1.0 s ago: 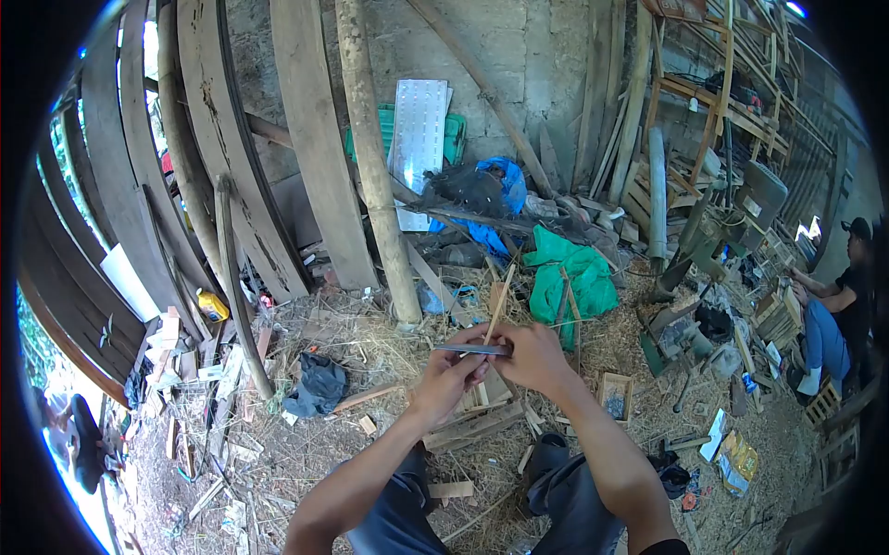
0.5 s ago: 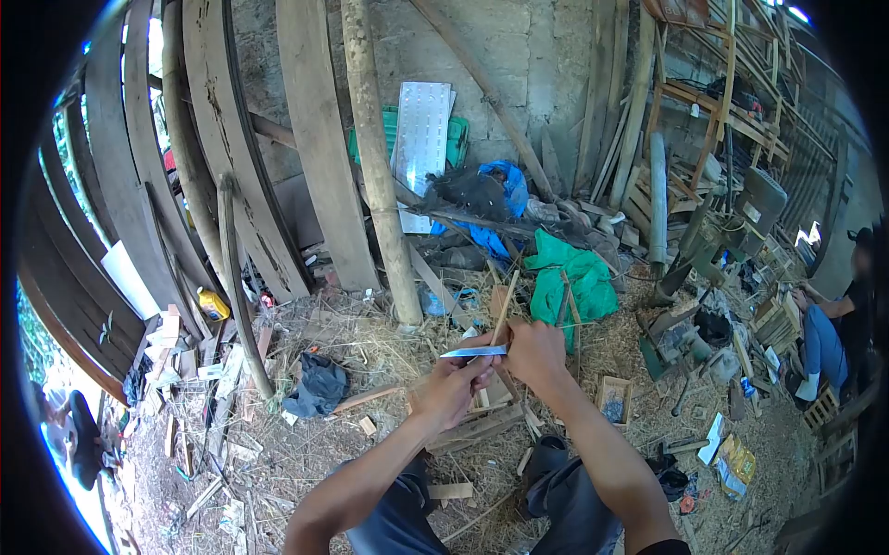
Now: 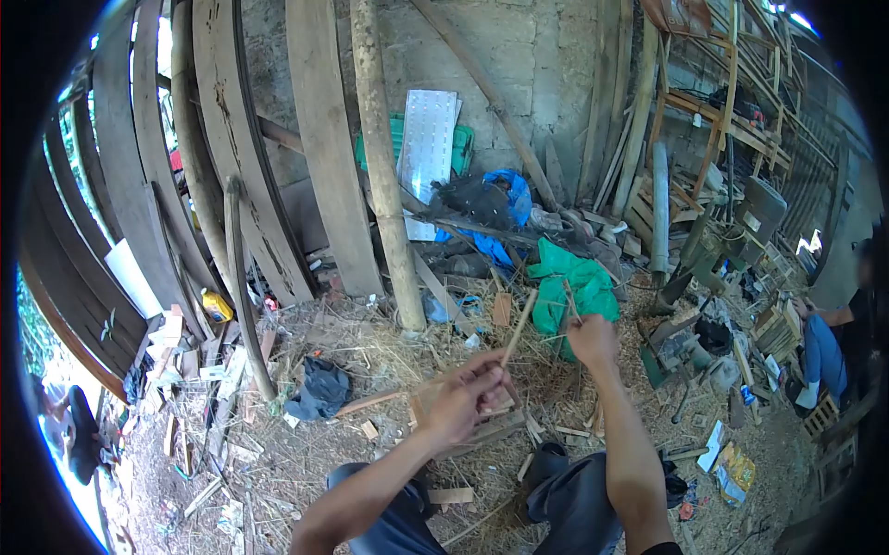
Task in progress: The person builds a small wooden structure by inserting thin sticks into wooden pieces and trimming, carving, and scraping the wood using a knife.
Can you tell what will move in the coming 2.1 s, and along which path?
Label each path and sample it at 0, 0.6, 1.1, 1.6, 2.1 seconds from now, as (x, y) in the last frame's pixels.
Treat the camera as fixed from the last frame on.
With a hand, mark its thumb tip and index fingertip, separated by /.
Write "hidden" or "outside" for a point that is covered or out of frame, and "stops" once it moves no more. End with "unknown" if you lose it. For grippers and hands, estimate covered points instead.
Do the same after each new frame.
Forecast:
knife with steel blade: (571, 307) (492, 356) (569, 294) (504, 334) (499, 337)
thin wooden stick: (514, 339) (514, 328) (520, 361) (507, 324) (510, 319)
left hand: (498, 373)/(506, 349) (499, 362)/(511, 350) (508, 381)/(520, 364) (492, 358)/(500, 334) (497, 354)/(508, 337)
right hand: (575, 321)/(579, 325) (513, 354)/(519, 343) (568, 315)/(568, 319) (520, 332)/(526, 335) (528, 327)/(532, 329)

